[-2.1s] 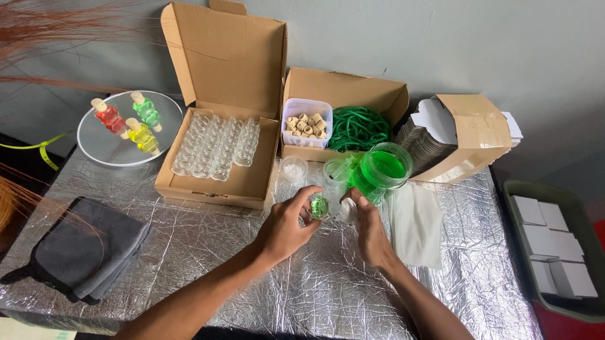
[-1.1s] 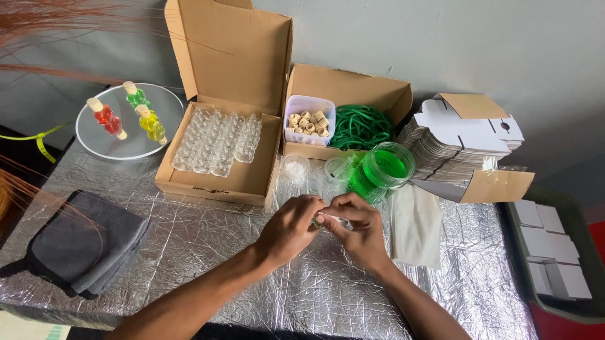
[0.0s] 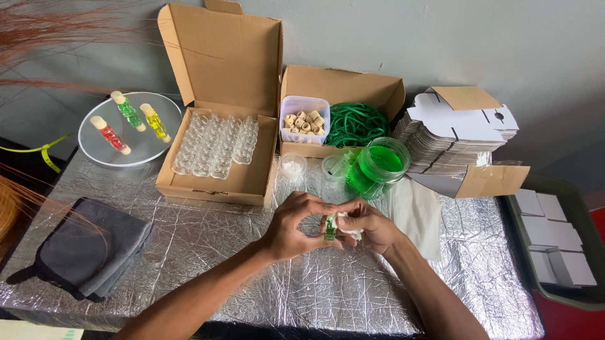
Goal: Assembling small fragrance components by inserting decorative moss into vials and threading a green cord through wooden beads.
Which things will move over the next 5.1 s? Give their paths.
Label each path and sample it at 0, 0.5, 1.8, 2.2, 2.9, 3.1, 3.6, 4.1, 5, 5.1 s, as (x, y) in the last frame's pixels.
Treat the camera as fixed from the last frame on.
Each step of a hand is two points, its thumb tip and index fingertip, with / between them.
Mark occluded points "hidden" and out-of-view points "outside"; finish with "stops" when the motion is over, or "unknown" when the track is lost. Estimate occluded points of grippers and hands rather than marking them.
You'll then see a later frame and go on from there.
small glass vial of green liquid: (329, 228) (326, 218) (331, 243) (326, 233) (327, 241) (327, 223) (315, 213) (340, 209) stops
crumpled white tissue: (348, 228) (349, 231) (342, 242) (343, 238) (337, 244) (342, 218) (344, 213) (364, 217) (402, 222) (417, 218)
left hand: (334, 239)/(330, 214) (334, 234)/(336, 201) (335, 249)/(343, 229) (332, 240)/(340, 216) (331, 250)/(341, 229) (331, 232)/(340, 206) (312, 221)/(322, 202) (310, 206)/(317, 186) (316, 209)/(323, 194) (317, 208)/(322, 194)
right hand: (333, 220)/(322, 221) (335, 213)/(326, 209) (336, 244)/(324, 237) (335, 228)/(328, 225) (328, 231)/(323, 234) (329, 223)/(316, 221) (322, 220)/(322, 216) (350, 212)/(348, 204) (382, 237)/(372, 229) (395, 231)/(387, 222)

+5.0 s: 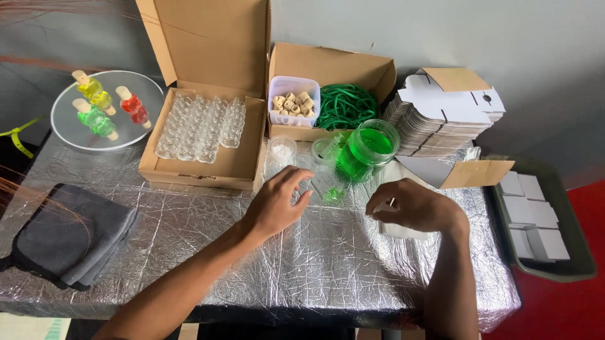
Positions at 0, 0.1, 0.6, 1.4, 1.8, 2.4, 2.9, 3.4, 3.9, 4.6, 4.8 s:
crumpled white tissue: (392, 203) (406, 199) (403, 203) (397, 210) stops
small wooden bead: hidden hidden hidden hidden hidden hidden (299, 211) (274, 183) (271, 183) (279, 169) (282, 164)
left hand: (307, 192)/(314, 177) (307, 191)/(313, 177) (313, 204)/(319, 196) (322, 241)/(316, 237) (312, 244)/(313, 236) (315, 243)/(315, 243) (275, 171)/(279, 166) (253, 152)/(253, 148) (254, 152)/(254, 147) (276, 172)/(282, 163) (278, 173)/(281, 156)
right hand: (373, 218)/(363, 210) (385, 212)/(378, 203) (396, 209)/(393, 192) (314, 108)/(313, 107) (277, 101)/(278, 97) (304, 131)/(295, 125) (299, 219)/(298, 213) (275, 191)/(266, 182) (267, 192)/(256, 179) (272, 187)/(269, 175) (280, 174)/(276, 158)

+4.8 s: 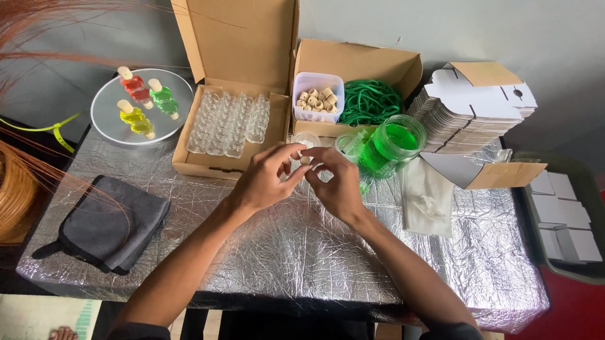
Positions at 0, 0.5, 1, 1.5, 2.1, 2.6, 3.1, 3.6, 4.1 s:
cylindrical wooden cap: (284, 173) (292, 173) (314, 199) (335, 222) (340, 225) (338, 224) (336, 223) (330, 187) (333, 188)
green cord: hidden hidden hidden (373, 90) (434, 74) (468, 209) (384, 253) (360, 238) (357, 237)
left hand: (304, 167)/(308, 150) (311, 171)/(310, 159) (335, 226)/(335, 220) (337, 238)/(340, 215) (332, 198)/(331, 151) (336, 241)/(341, 240) (337, 230)/(338, 222) (334, 195)/(335, 182) (335, 198)/(336, 183)
right hand: (306, 168)/(302, 153) (342, 151)/(331, 135) (370, 120)/(374, 107) (405, 67)/(393, 72) (500, 56)/(494, 62) (540, 159)/(523, 166) (377, 211)/(364, 204) (357, 189)/(355, 185) (351, 190)/(350, 189)

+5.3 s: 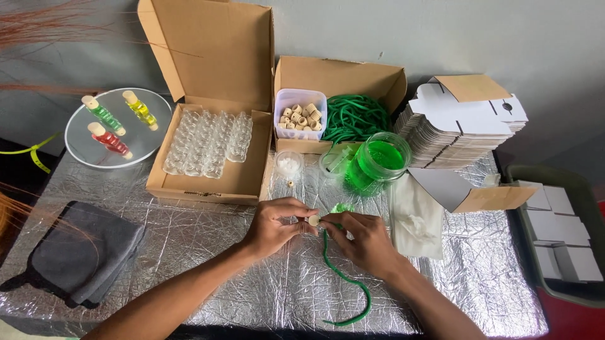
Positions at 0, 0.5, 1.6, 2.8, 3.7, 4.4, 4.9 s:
green cord: (342, 275) (328, 281) (334, 285) (318, 289) (312, 286) (312, 283) (307, 284)
left hand: (318, 230)/(317, 218) (314, 228)/(314, 216) (318, 231)/(316, 210) (314, 234)/(310, 223) stops

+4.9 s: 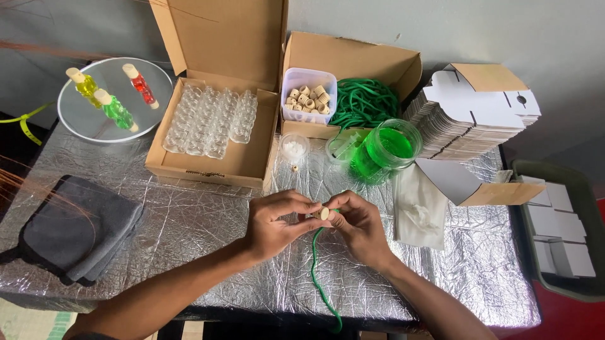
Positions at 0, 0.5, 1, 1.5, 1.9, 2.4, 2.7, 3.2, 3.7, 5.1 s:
cylindrical wooden cap: (323, 213) (323, 211) (322, 209) (313, 194) (298, 191) (300, 198) (296, 193) (305, 207) (276, 175) (308, 195)
green cord: (313, 269) (319, 270) (323, 269) (329, 267) (331, 267) (329, 267) (332, 265) (336, 267) (366, 253) (374, 283)
left hand: (325, 223)/(321, 212) (321, 220)/(322, 209) (324, 217)/(322, 208) (320, 200)/(319, 187) (304, 194)/(309, 197) (316, 199)/(317, 210) (315, 194)/(314, 204) (322, 208)/(322, 219) (292, 174)/(293, 186) (311, 204)/(323, 192)
right hand: (322, 213)/(322, 209) (323, 212)/(320, 205) (324, 215)/(328, 193) (327, 213)/(327, 203) (331, 207)/(332, 201) (325, 212)/(324, 209) (327, 214)/(326, 212) (325, 213)/(325, 233) (355, 198)/(349, 201) (338, 206)/(334, 206)

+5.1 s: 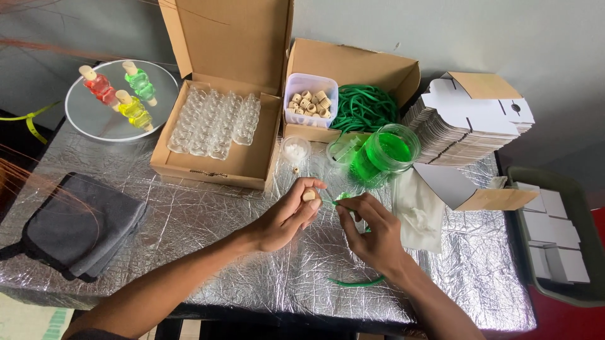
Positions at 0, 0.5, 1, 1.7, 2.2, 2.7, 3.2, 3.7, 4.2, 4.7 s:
cylindrical wooden cap: (309, 195) (319, 201) (322, 206) (326, 210) (327, 212) (326, 207) (324, 207) (323, 215) (339, 208) (332, 215)
green cord: (373, 280) (375, 280) (376, 280) (374, 281) (375, 280) (378, 278) (379, 281) (345, 233) (369, 255) (362, 241)
left hand: (312, 203)/(324, 192) (317, 201)/(332, 198) (321, 207)/(325, 199) (324, 214)/(327, 203) (324, 217)/(326, 208) (323, 212)/(320, 207) (317, 200)/(314, 207) (309, 207)/(312, 214) (308, 188)/(309, 183) (322, 205)/(325, 201)
right hand: (339, 205)/(334, 205) (346, 215)/(344, 222) (345, 215)/(341, 221) (338, 219)/(335, 225) (333, 218)/(330, 220) (333, 212)/(330, 210) (331, 212)/(328, 209) (319, 230)/(321, 205) (331, 217)/(335, 202) (324, 224)/(330, 209)

